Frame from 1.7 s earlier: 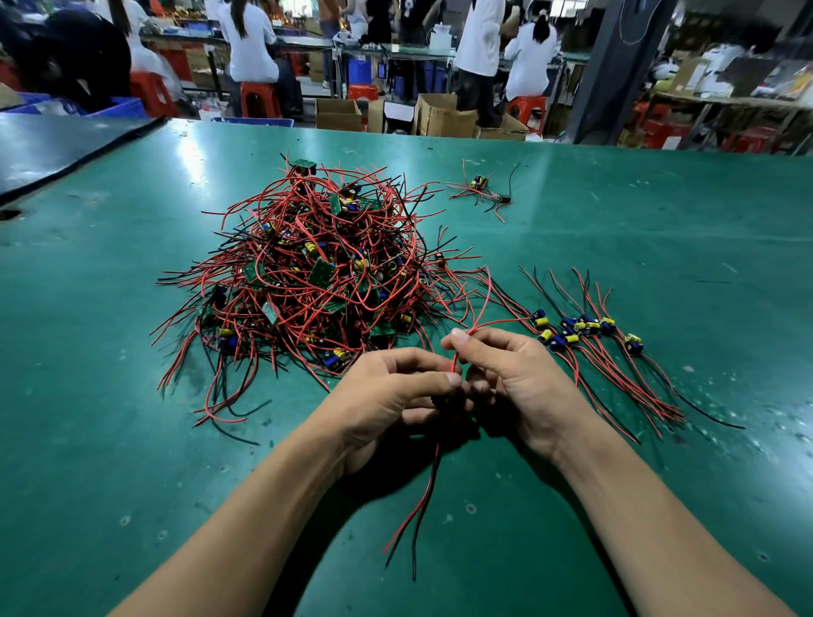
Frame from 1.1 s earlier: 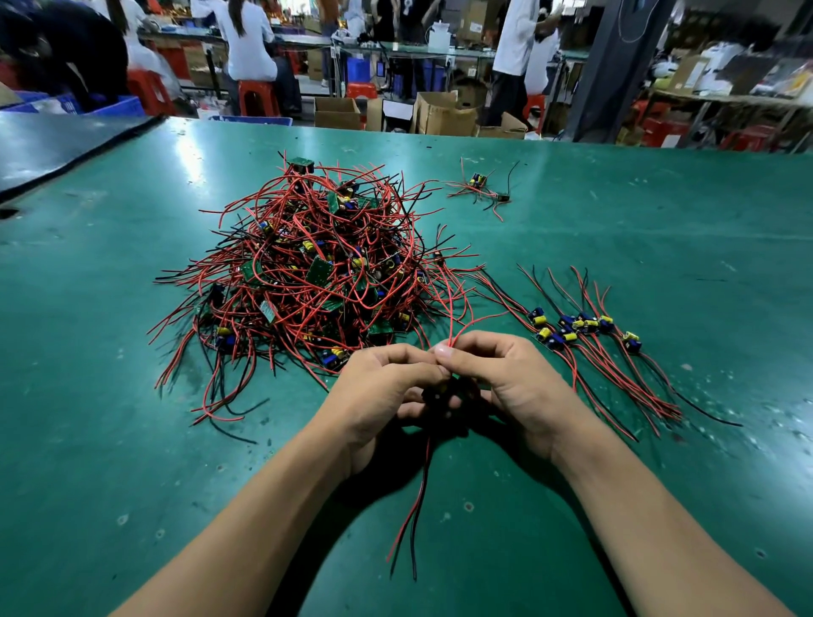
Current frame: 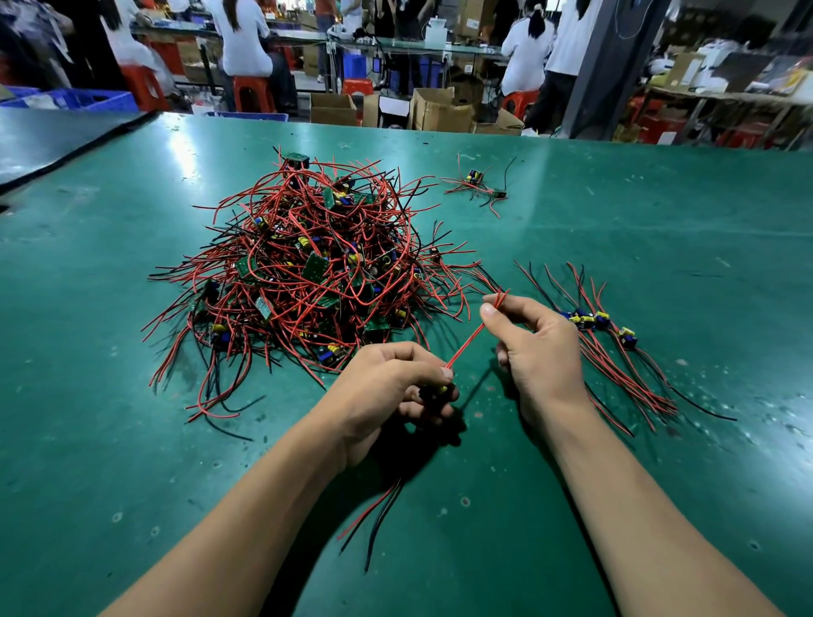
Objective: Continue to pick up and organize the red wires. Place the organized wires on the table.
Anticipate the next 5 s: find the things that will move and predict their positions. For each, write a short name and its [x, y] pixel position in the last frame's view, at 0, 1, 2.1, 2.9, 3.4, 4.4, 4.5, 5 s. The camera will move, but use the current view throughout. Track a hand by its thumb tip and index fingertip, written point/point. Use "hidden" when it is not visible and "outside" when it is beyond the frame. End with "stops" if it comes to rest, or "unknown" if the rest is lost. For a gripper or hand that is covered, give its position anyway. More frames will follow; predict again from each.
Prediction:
small circuit board with red and black wires: [436, 394] [433, 385] [430, 382] [432, 391] [423, 388] [425, 387] [424, 379] [440, 363]
left hand: [446, 382]/[442, 383] [444, 370]/[442, 371] [445, 365]/[445, 370] [447, 371]/[445, 378] [438, 368]/[438, 376] [436, 367]/[438, 373] [434, 355]/[436, 366] [384, 299]/[444, 333]
right hand: [484, 303]/[484, 304] [492, 299]/[466, 310] [471, 302]/[471, 315] [507, 294]/[510, 318] [496, 310]/[502, 328] [515, 293]/[506, 316] [524, 282]/[491, 310] [464, 304]/[472, 332]

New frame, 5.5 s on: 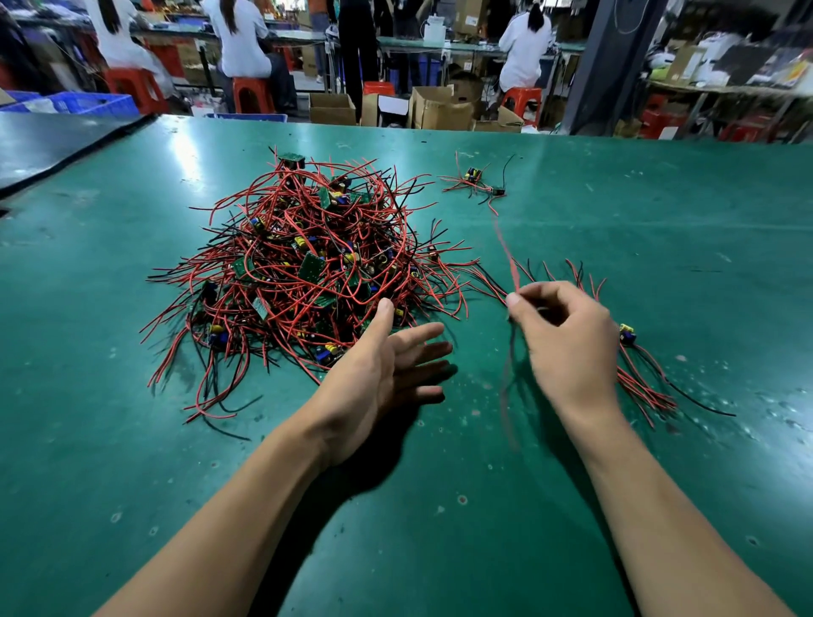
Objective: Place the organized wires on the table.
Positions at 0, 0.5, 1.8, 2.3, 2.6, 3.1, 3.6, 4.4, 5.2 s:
small circuit board with red and black wires: [523, 312] hidden [534, 328] stops
small circuit board with red and black wires: hidden hidden [398, 304] [442, 314] [447, 312] [399, 377] [439, 363] [420, 381] [418, 388]
left hand: [386, 302]/[443, 326] [403, 324]/[422, 335] [427, 352]/[438, 342] [444, 357]/[439, 330] [398, 312]/[417, 332] [395, 313]/[408, 334] [443, 340]/[456, 335] [422, 347]/[435, 358] [434, 360]/[440, 374]
right hand: [510, 298]/[514, 300] [472, 339]/[474, 327] [436, 318]/[422, 320] [450, 320]/[443, 311] [455, 311]/[431, 319] [407, 380]/[406, 362] [440, 325]/[428, 326] [425, 339]/[428, 331] [475, 312]/[468, 314]

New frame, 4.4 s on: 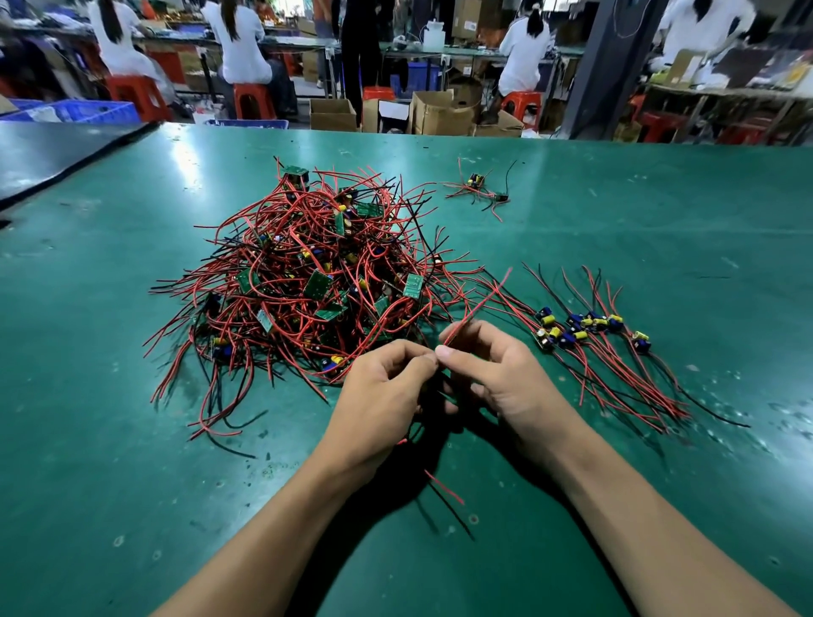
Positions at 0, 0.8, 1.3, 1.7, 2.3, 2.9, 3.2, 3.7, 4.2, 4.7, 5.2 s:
small circuit board with red and black wires: [429, 394] [427, 400] [429, 403] [431, 406] [437, 396] [443, 330] [450, 327] [457, 376] [471, 390] [461, 405] [455, 416]
left hand: [431, 359]/[444, 371] [443, 372]/[450, 386] [442, 377]/[453, 393] [445, 381]/[454, 396] [442, 354]/[456, 366] [438, 327]/[436, 303] [463, 374]/[449, 303] [458, 350]/[467, 369] [468, 376]/[465, 366] [471, 381]/[476, 382] [470, 383]/[486, 399]
right hand: [434, 352]/[437, 343] [484, 322]/[477, 324] [525, 303]/[516, 315] [524, 304]/[515, 311] [485, 322]/[480, 333] [439, 352]/[428, 340] [460, 332]/[443, 336] [461, 350]/[455, 378] [449, 360]/[440, 360] [454, 344]/[450, 356] [476, 323]/[489, 340]

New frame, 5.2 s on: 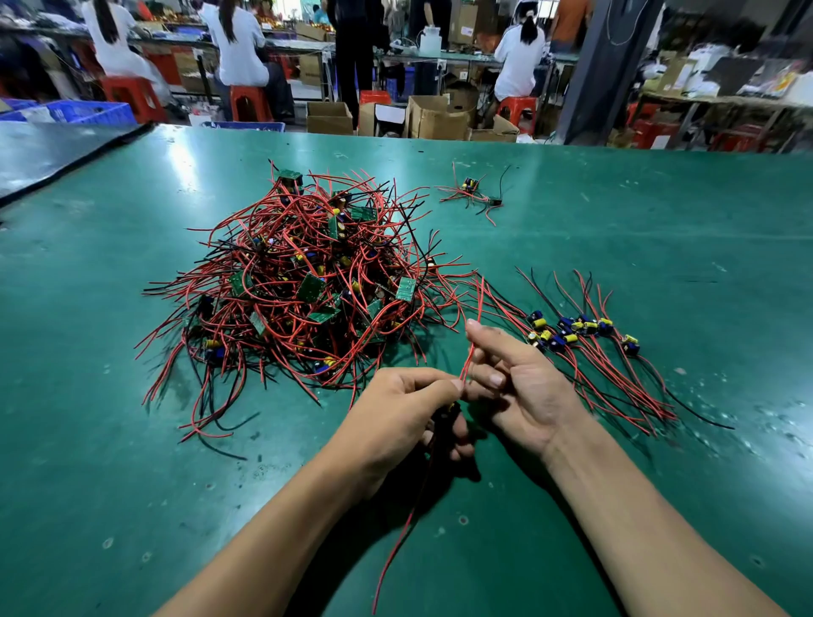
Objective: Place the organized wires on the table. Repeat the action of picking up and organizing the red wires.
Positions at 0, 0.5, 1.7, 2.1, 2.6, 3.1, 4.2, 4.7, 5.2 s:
small circuit board with red and black wires: [445, 417] [430, 398] [438, 416] [435, 419] [425, 410] [428, 413] [435, 389] [455, 364] [464, 372]
left hand: [460, 385]/[475, 401] [443, 367]/[459, 387] [453, 383]/[462, 406] [447, 385]/[460, 402] [439, 382]/[450, 401] [443, 381]/[449, 407] [417, 329]/[451, 367] [418, 323]/[446, 330] [416, 332]/[445, 339]
right hand: [466, 326]/[479, 343] [438, 359]/[434, 349] [491, 309]/[506, 328] [506, 305]/[515, 329] [499, 303]/[491, 323] [465, 324]/[461, 336] [495, 298]/[490, 333] [470, 342]/[479, 342] [453, 372]/[462, 352]

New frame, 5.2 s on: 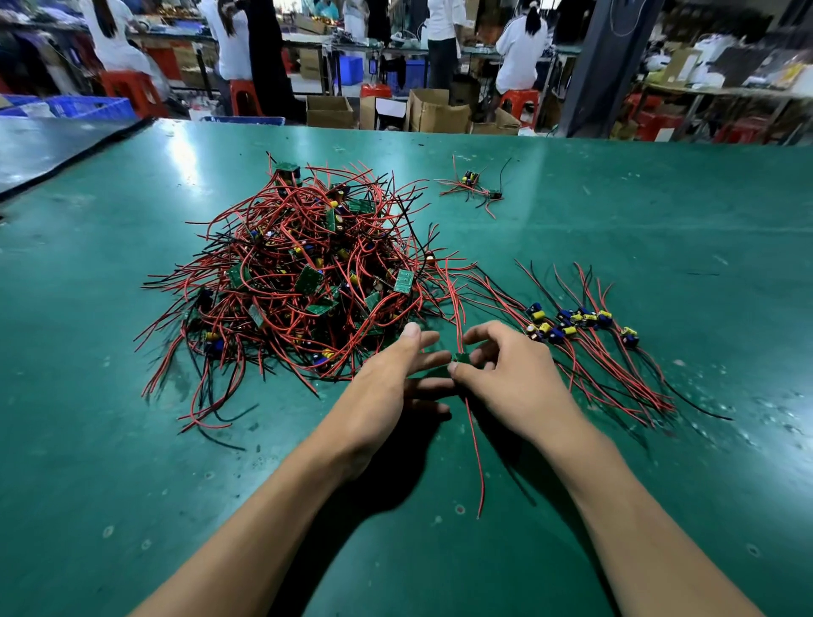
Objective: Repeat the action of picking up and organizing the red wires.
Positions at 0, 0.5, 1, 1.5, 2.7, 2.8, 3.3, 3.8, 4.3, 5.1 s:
small circuit board with red and black wires: [462, 364] [543, 325] hidden hidden hidden hidden hidden hidden hidden hidden
small circuit board with red and black wires: hidden hidden hidden hidden hidden hidden hidden [466, 357] [462, 314] [435, 353]
left hand: [413, 324]/[443, 330] [419, 332]/[450, 360] [423, 336]/[447, 360] [423, 334]/[446, 361] [421, 335]/[443, 361] [421, 336]/[442, 362] [381, 330]/[371, 299] [451, 377]/[470, 346] [413, 334]/[432, 333] [426, 342]/[430, 335]
right hand: [451, 364]/[460, 344] [520, 331]/[540, 302] [511, 332]/[564, 293] [514, 317]/[567, 302] [535, 306]/[565, 301] [533, 307]/[569, 299] [431, 327]/[431, 328] [449, 302]/[441, 320] [460, 298]/[446, 296] [419, 327]/[408, 327]

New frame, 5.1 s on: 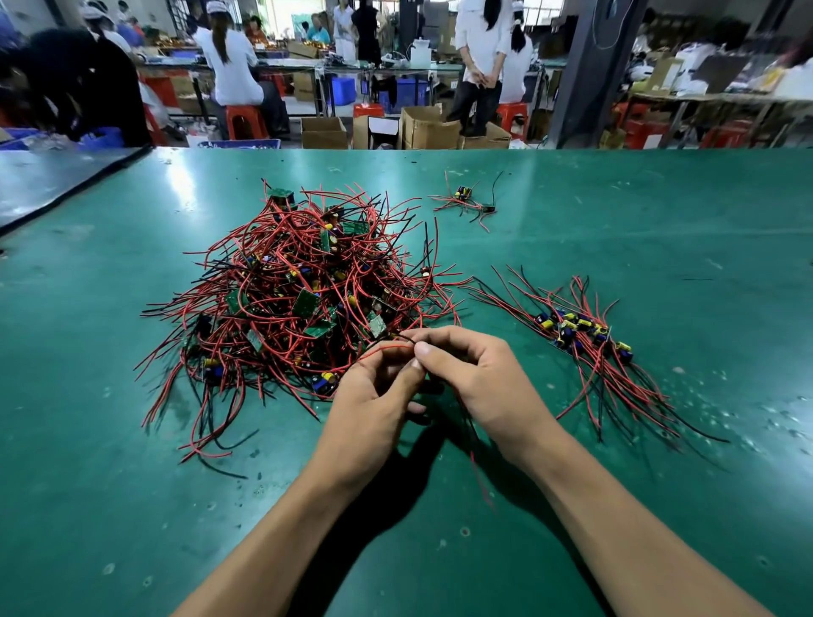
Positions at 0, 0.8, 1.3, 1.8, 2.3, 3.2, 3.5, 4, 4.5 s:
small circuit board with red and black wires: [434, 373] [447, 392] [445, 405] [433, 416] [427, 416] [432, 424] stops
left hand: [424, 362]/[428, 354] [439, 382]/[447, 371] [443, 378]/[451, 388] [441, 384]/[454, 400] [437, 383]/[447, 392] [439, 386]/[447, 398] [443, 386]/[450, 399] [445, 396]/[452, 407] [447, 400]/[450, 412]
right hand: [417, 347]/[406, 347] [432, 348]/[421, 354] [433, 350]/[436, 361] [436, 376]/[422, 368] [449, 337]/[448, 332] [457, 327]/[441, 344] [468, 321]/[450, 333] [491, 309]/[481, 321] [482, 311]/[478, 326]

